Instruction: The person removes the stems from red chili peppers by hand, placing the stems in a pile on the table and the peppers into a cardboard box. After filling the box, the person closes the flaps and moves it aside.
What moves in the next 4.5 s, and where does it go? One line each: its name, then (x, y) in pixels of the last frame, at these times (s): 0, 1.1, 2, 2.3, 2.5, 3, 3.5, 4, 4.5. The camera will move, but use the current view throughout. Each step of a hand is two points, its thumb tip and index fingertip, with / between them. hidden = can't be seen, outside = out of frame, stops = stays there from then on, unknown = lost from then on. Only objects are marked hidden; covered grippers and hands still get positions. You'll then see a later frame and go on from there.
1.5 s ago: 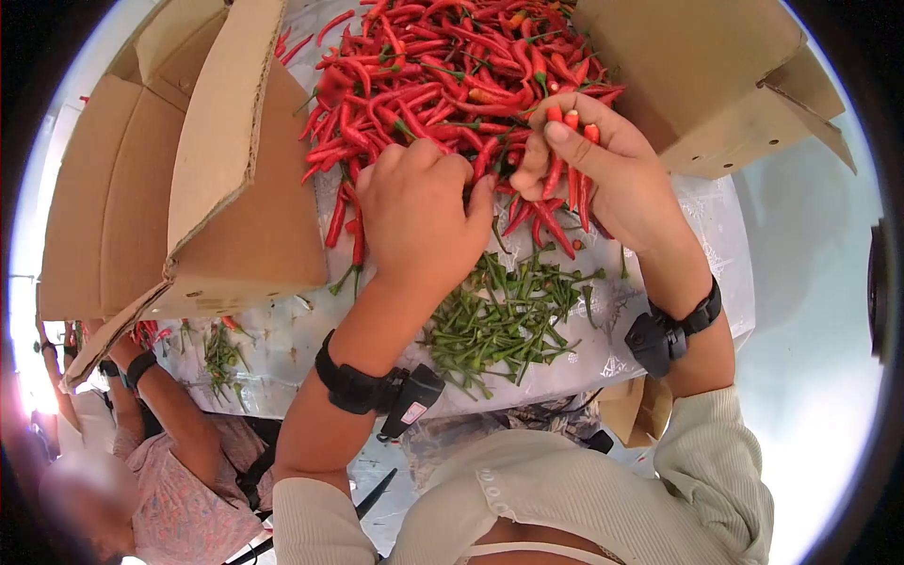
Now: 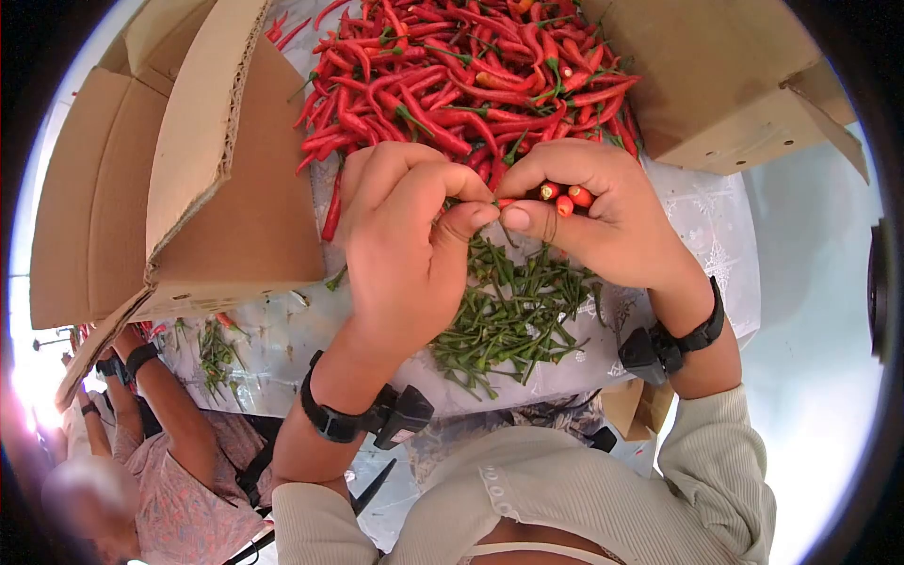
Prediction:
bunch of red chili peppers: (565, 196) (574, 158) (583, 152) (610, 141) (618, 139) (580, 166) (578, 203) (599, 188) (613, 155)
left hand: (486, 200)/(472, 193) (446, 189)/(427, 189) (482, 199)/(460, 186) (494, 202)/(470, 186) (484, 201)/(470, 189) (505, 199)/(477, 168) (498, 217)/(489, 199) (479, 228)/(478, 211) (405, 173)/(363, 175)
right hand: (505, 221)/(508, 206) (514, 164)/(536, 186) (535, 154)/(514, 155) (605, 74)/(585, 91) (594, 84)/(580, 102) (508, 182)/(517, 172) (528, 235)/(535, 208) (536, 223)/(532, 200) (594, 81)/(576, 88)

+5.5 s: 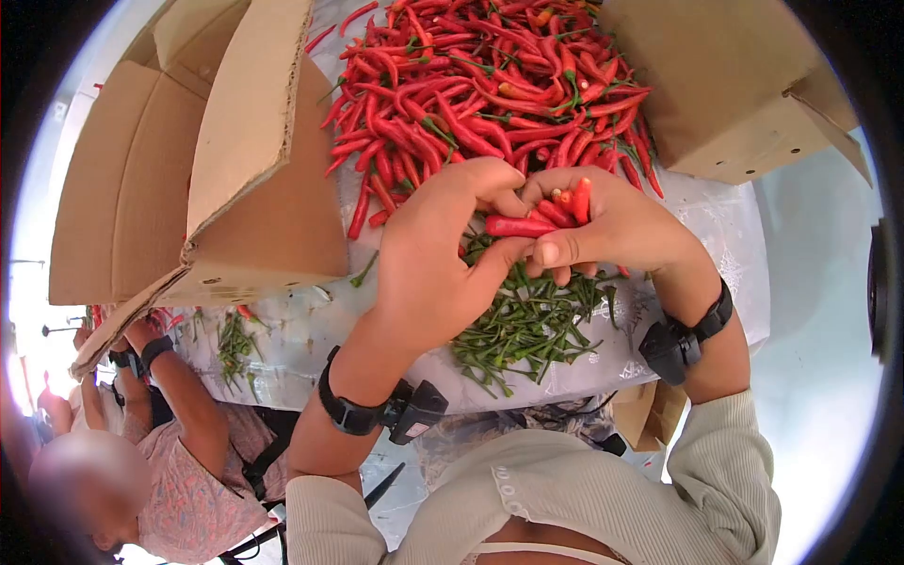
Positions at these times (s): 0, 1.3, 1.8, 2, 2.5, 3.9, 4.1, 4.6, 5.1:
bunch of red chili peppers: (562, 209) (612, 167) (627, 152) (589, 174) (576, 193) (595, 172) (590, 171) (579, 188) (596, 169)
red chili pepper: hidden hidden hidden hidden hidden (470, 154) (484, 128) (531, 202) hidden
left hand: (522, 239)/(516, 183) (416, 194)/(404, 180) (465, 200)/(476, 192) (480, 205)/(492, 203) (501, 213)/(493, 196) (457, 182)/(443, 183) (454, 181)/(443, 178) (507, 212)/(492, 200) (490, 213)/(475, 200)
right hand: (523, 240)/(531, 233) (556, 153)/(568, 152) (580, 114)/(586, 119) (533, 195)/(550, 186) (527, 221)/(539, 196) (541, 173)/(540, 156) (541, 175)/(534, 165) (521, 222)/(538, 184) (539, 184)/(539, 162)

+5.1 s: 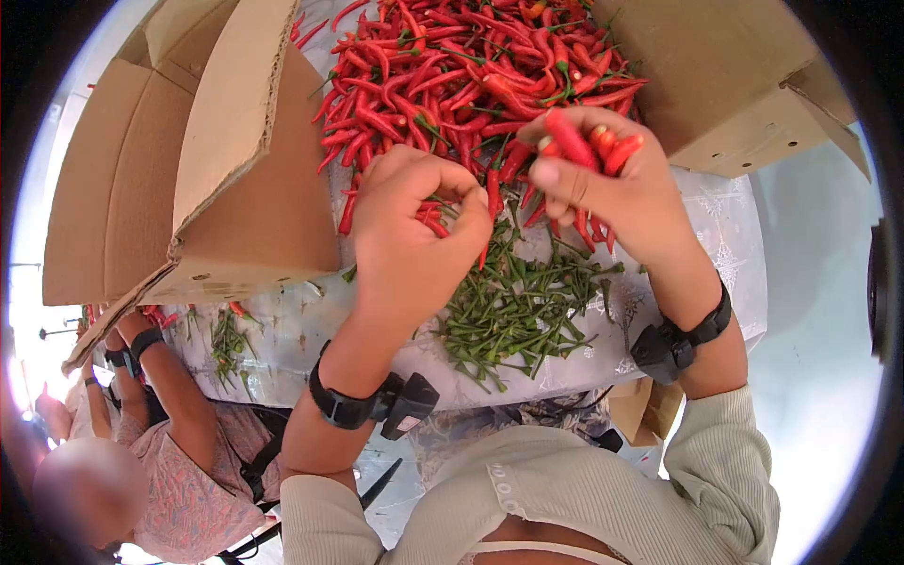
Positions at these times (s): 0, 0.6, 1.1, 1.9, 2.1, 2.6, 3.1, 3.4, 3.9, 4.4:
bunch of red chili peppers: (590, 158) (571, 167) (558, 192) (613, 152) (630, 151) (604, 157) (601, 155) (605, 156) (620, 141) (811, 348)
left hand: (482, 204)/(467, 192) (510, 221)/(491, 213) (495, 199)/(478, 187) (445, 175)/(430, 182) (466, 183)/(438, 183) (470, 180)/(448, 187) (523, 226)/(503, 214) (529, 225)/(507, 208) (500, 201)/(483, 194) (467, 166)/(461, 152)
right hand: (532, 174)/(531, 152) (512, 187)/(526, 181) (507, 226)/(522, 204) (609, 82)/(587, 93) (601, 96)/(588, 92) (555, 134)/(553, 132) (546, 157)/(541, 154) (553, 143)/(540, 138) (554, 140)/(555, 122) (823, 274)/(819, 261)

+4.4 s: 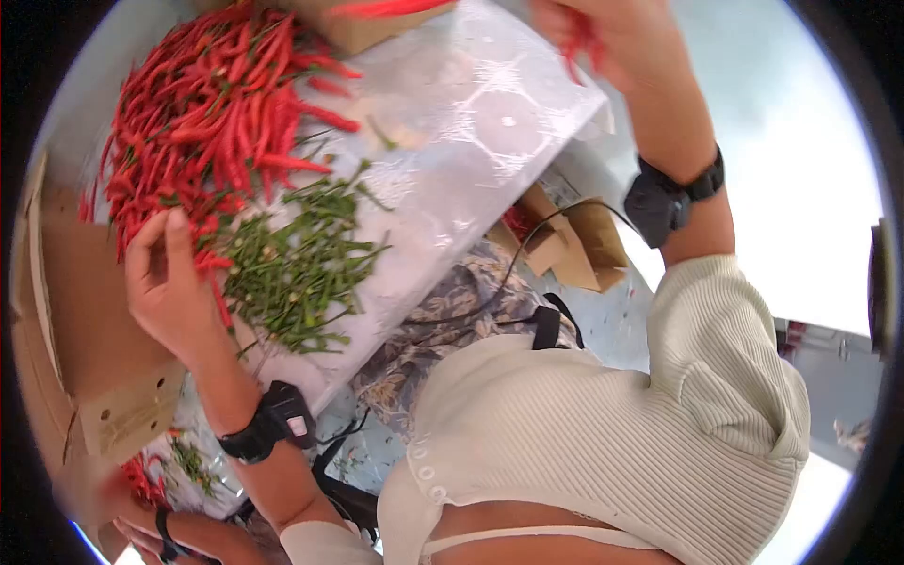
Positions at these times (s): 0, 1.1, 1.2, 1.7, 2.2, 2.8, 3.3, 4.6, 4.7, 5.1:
bunch of red chili peppers: hidden hidden hidden hidden (183, 72) (221, 202) (208, 148) (207, 137) (213, 123) (212, 127)
left hand: (177, 213)/(172, 207) (169, 225)/(162, 229) (165, 230)/(157, 234) (189, 222)/(185, 225) (188, 220)/(183, 222) (150, 220)/(162, 216) (193, 220)/(175, 219) (196, 224)/(193, 233) (180, 245)/(176, 262) (225, 286)/(209, 290)

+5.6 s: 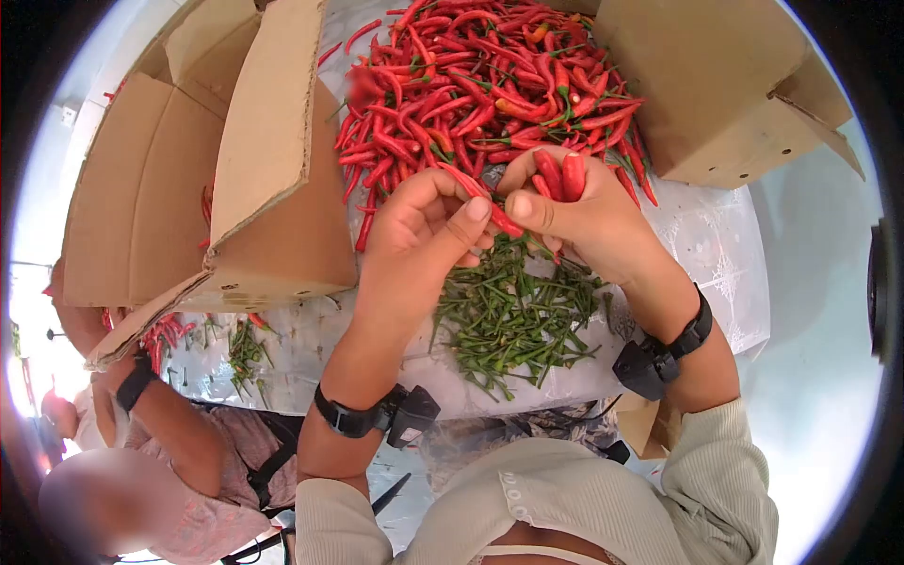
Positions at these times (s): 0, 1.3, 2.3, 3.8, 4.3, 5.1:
bunch of red chili peppers: (559, 181) (530, 211) (542, 243) (565, 184) (546, 205) (550, 193)
orange-red chili pepper: hidden hidden hidden (527, 216) (512, 225) (543, 247)
left hand: (484, 200)/(478, 202) (479, 223)/(472, 208) (492, 264)/(486, 254) (488, 222)/(486, 193) (484, 210)/(467, 202) (478, 201)/(477, 209)
right hand: (505, 200)/(508, 198) (498, 232)/(506, 202) (509, 281)/(518, 257) (511, 198)/(505, 191) (492, 232)/(503, 235) (501, 217)/(508, 231)

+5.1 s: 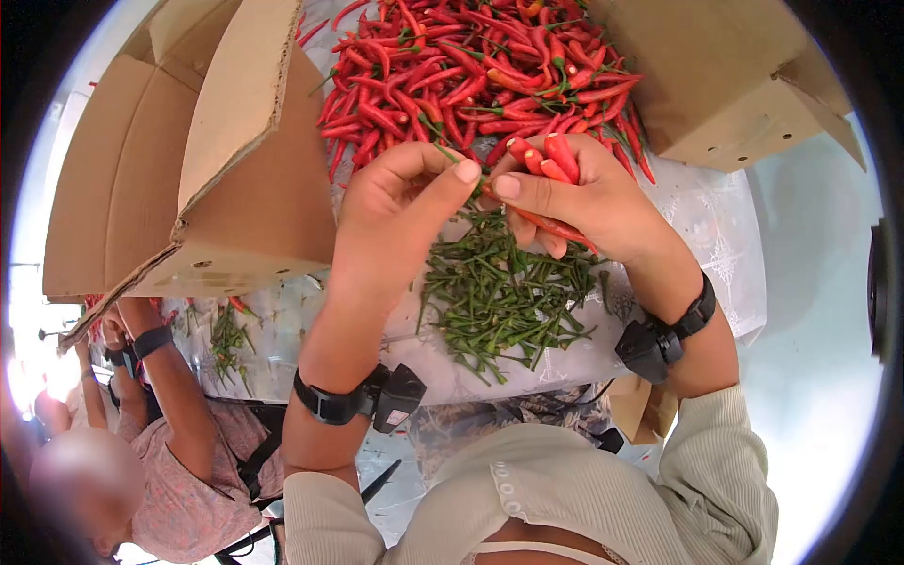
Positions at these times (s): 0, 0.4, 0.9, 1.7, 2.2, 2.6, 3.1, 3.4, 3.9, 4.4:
bunch of red chili peppers: (548, 161) (549, 166) (584, 129) (553, 155) (583, 145) (616, 131) (633, 119) (608, 131) (554, 170) (568, 186)
orange-red chili pepper: (540, 219) (529, 222) (527, 193) (523, 150) (578, 140) (611, 136) (634, 118) (615, 111) (548, 178) (570, 194)
red chili pepper: hidden hidden hidden hidden hidden hidden (568, 98) (513, 125) (500, 174) (517, 199)
left hand: (469, 169)/(468, 177) (457, 168)/(464, 176) (513, 230)/(495, 212) (474, 160)/(462, 142) (457, 153)/(458, 145) (456, 156)/(461, 154) (473, 161)/(466, 142) (480, 170)/(468, 141) (481, 180)/(469, 175) (496, 206)/(488, 200)
right hand: (495, 185)/(501, 202) (494, 188)/(492, 203) (562, 140)/(563, 118) (492, 175)/(506, 145) (527, 150)/(528, 133) (594, 152)/(603, 129) (564, 106)/(569, 98) (571, 93)/(554, 84) (501, 198)/(516, 161) (514, 218)/(524, 192)

